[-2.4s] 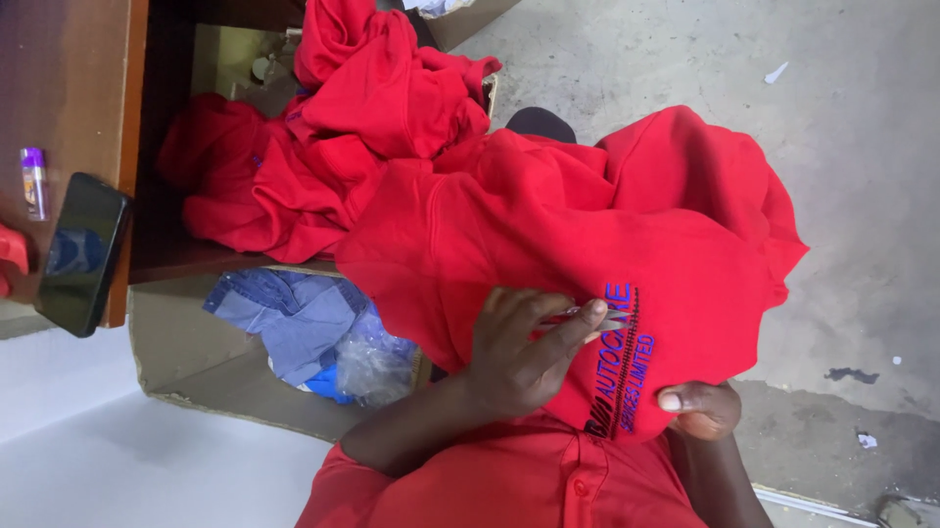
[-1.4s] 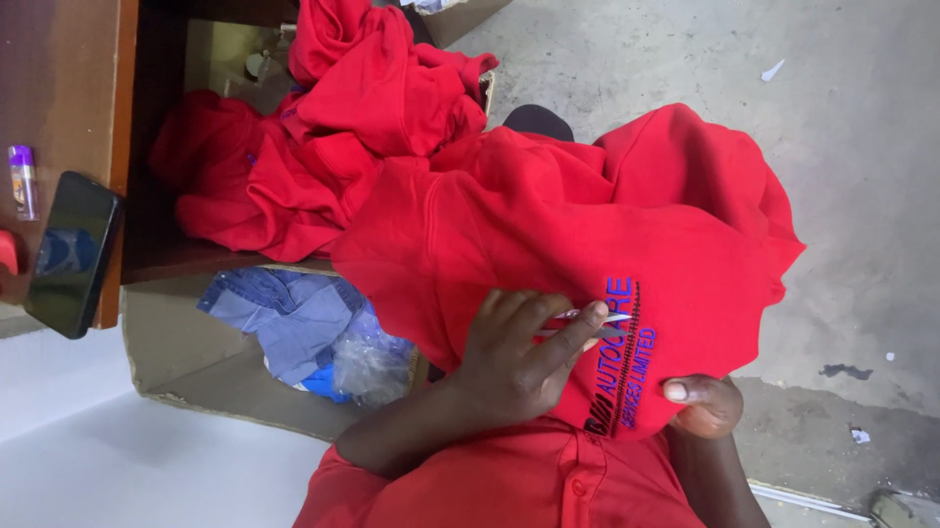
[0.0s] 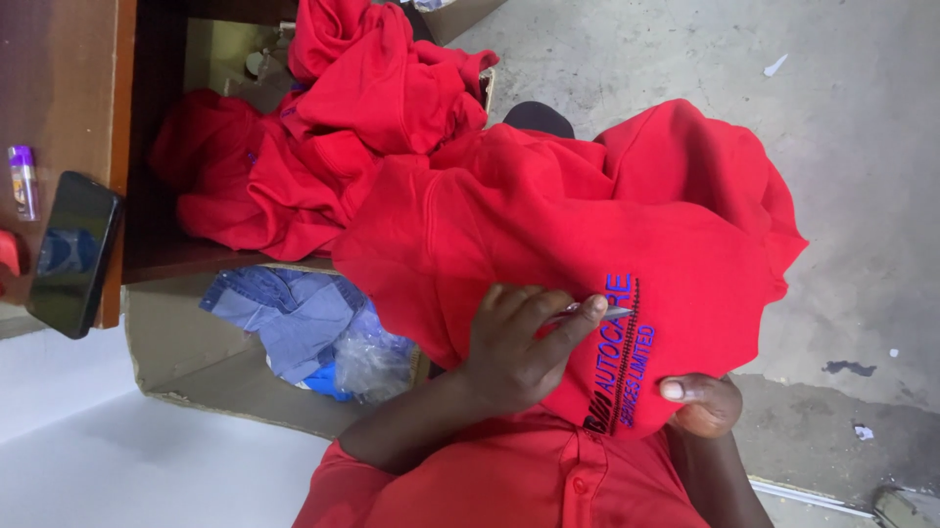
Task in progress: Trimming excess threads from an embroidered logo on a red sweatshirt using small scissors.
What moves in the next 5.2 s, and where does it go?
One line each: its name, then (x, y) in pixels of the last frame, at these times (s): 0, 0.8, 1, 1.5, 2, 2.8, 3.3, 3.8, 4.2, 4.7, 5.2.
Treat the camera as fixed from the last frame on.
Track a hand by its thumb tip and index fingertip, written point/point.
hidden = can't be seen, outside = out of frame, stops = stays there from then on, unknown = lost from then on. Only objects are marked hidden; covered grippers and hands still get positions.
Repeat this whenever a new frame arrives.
left hand: (578, 322)/(600, 302) (592, 332)/(596, 309) (593, 333)/(600, 309) (601, 327)/(604, 306) (581, 329)/(602, 307) (598, 333)/(606, 306) (583, 324)/(614, 309) (580, 326)/(607, 306) (598, 334)/(603, 307) (597, 334)/(603, 309) (588, 326)/(604, 311)
right hand: (668, 385)/(626, 305) (669, 378)/(629, 300) (669, 378)/(634, 304) (670, 377)/(641, 294) (673, 378)/(644, 294) (668, 380)/(643, 298) (669, 379)/(650, 298) (665, 378)/(654, 295) (675, 373)/(646, 287) (671, 373)/(640, 300) (673, 369)/(657, 288)

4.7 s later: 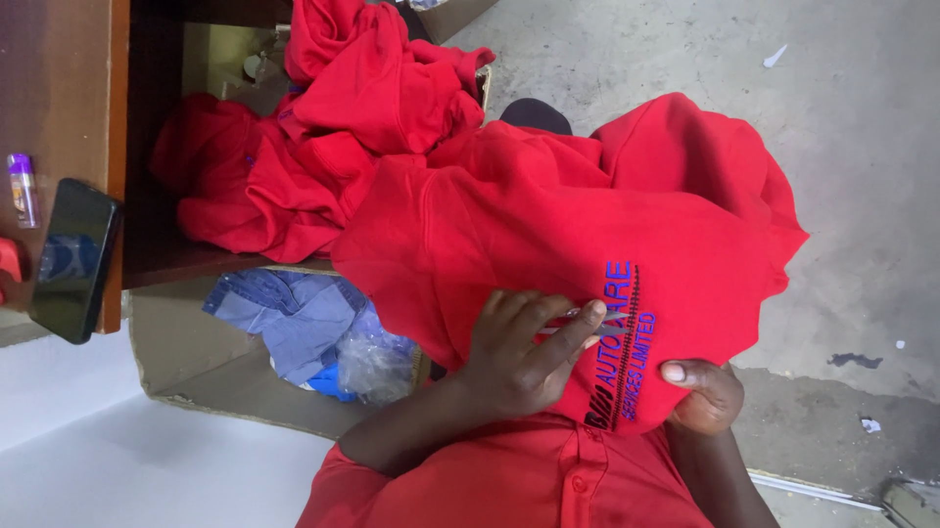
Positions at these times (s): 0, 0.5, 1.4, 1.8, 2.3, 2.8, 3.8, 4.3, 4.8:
right hand: (668, 369)/(637, 297) (671, 366)/(654, 284) (675, 370)/(663, 287) (676, 368)/(663, 283) (674, 368)/(660, 284) (671, 362)/(663, 278) (672, 363)/(657, 285) (673, 362)/(654, 282) (676, 365)/(664, 280)

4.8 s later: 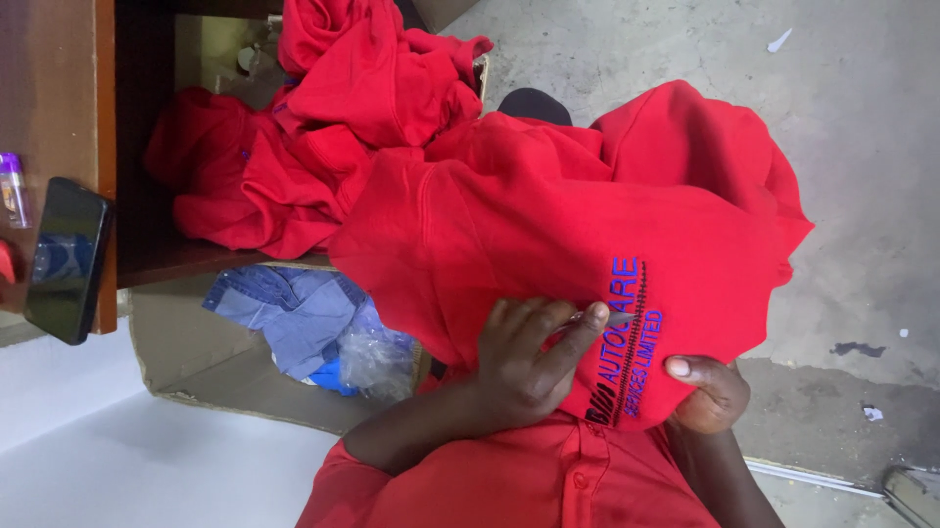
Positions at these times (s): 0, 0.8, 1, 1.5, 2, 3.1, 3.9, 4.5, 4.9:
small metal thread snips: (605, 318) (528, 206) (633, 271) (598, 307) (606, 313) (612, 306) (606, 321) stops
left hand: (586, 328)/(600, 308) (540, 200)/(545, 145) (601, 314)/(633, 293) (600, 323)/(600, 280) (601, 327)/(605, 290) (610, 310)/(614, 284) (601, 333)/(609, 298) (616, 319)/(614, 297) (612, 320)/(611, 297)
right hand: (677, 362)/(665, 274) (670, 346)/(639, 299) (668, 347)/(649, 293) (664, 361)/(659, 273) (668, 366)/(666, 281) (669, 363)/(656, 276) (671, 360)/(665, 276) (673, 360)/(663, 277) (668, 362)/(665, 286)

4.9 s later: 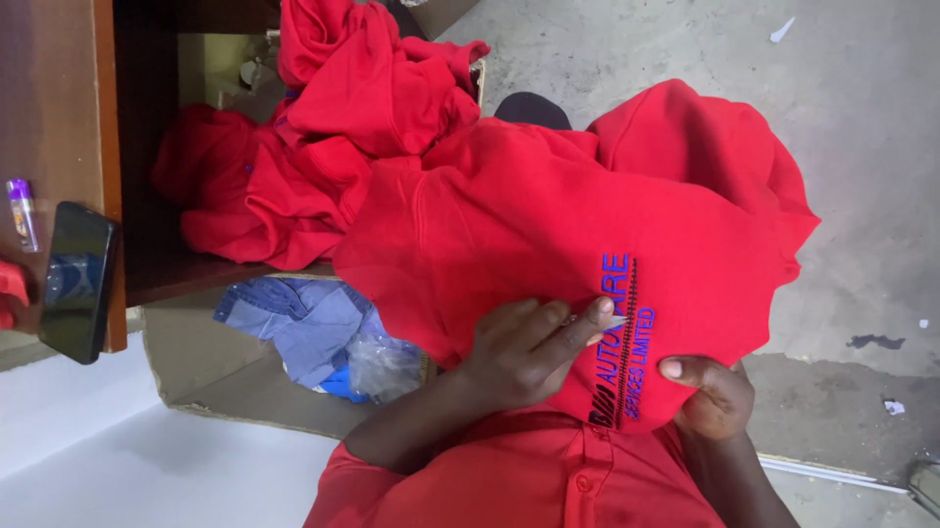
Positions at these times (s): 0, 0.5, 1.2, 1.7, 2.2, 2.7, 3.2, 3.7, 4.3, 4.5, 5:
left hand: (610, 326)/(606, 303) (606, 346)/(609, 312) (603, 341)/(606, 305) (614, 336)/(610, 310) (600, 335)/(605, 308) (609, 347)/(613, 314) (605, 341)/(611, 310) (613, 339)/(614, 313) (616, 332)/(614, 310) (607, 330)/(615, 309) (597, 345)/(602, 312)
right hand: (668, 365)/(664, 288) (669, 362)/(672, 276) (668, 363)/(679, 273) (664, 366)/(663, 286) (667, 367)/(651, 287) (668, 362)/(668, 279) (665, 363)/(675, 277) (658, 365)/(663, 286) (666, 366)/(660, 278) (669, 367)/(650, 280) (677, 358)/(640, 287)

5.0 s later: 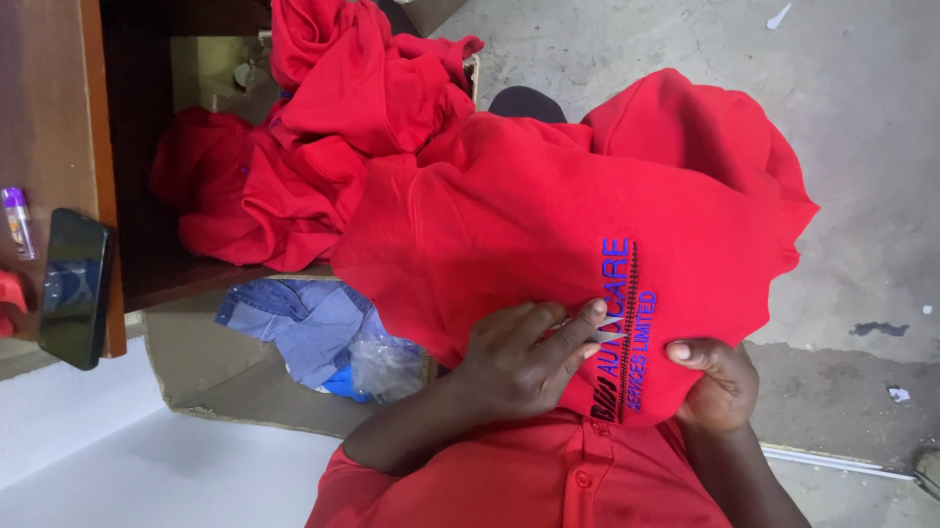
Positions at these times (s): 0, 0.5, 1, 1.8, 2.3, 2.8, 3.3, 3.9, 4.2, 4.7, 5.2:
left hand: (594, 340)/(597, 306) (600, 343)/(598, 307) (599, 333)/(604, 309) (597, 343)/(597, 307) (600, 343)/(601, 307) (602, 329)/(609, 307) (615, 321)/(605, 301) (601, 345)/(600, 311) (601, 341)/(601, 308) (600, 345)/(601, 308) (596, 348)/(609, 310)
right hand: (674, 350)/(636, 280) (672, 350)/(637, 280) (676, 352)/(641, 277) (671, 355)/(645, 276) (670, 357)/(657, 286) (675, 355)/(653, 284) (676, 359)/(639, 289) (674, 354)/(640, 315) (681, 353)/(624, 296) (679, 348)/(642, 284) (656, 351)/(651, 277)

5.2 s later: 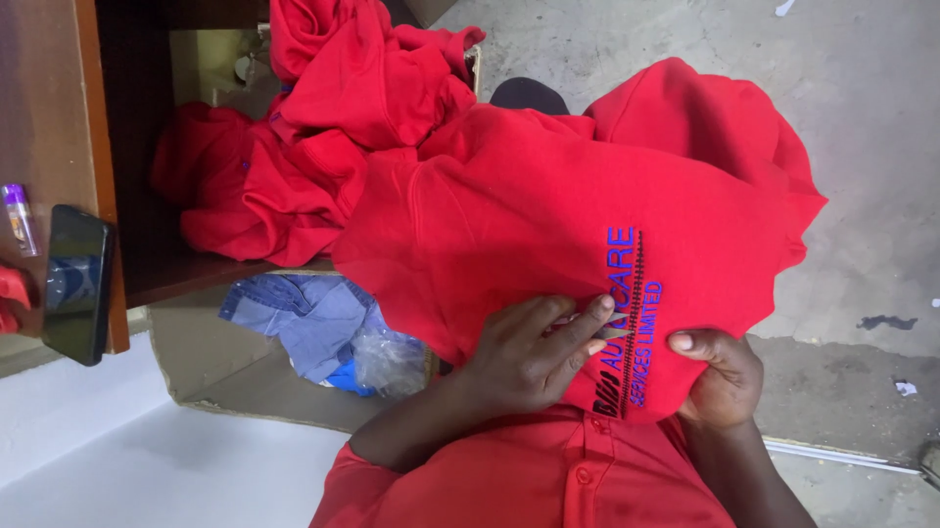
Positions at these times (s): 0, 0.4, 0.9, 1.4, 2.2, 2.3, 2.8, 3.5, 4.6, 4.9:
right hand: (659, 348)/(654, 273) (659, 347)/(651, 276) (680, 342)/(636, 281) (682, 346)/(635, 285) (692, 348)/(648, 285) (691, 347)/(633, 295) (687, 344)/(643, 296) (686, 343)/(643, 287) (689, 341)/(632, 290) (684, 341)/(636, 296)

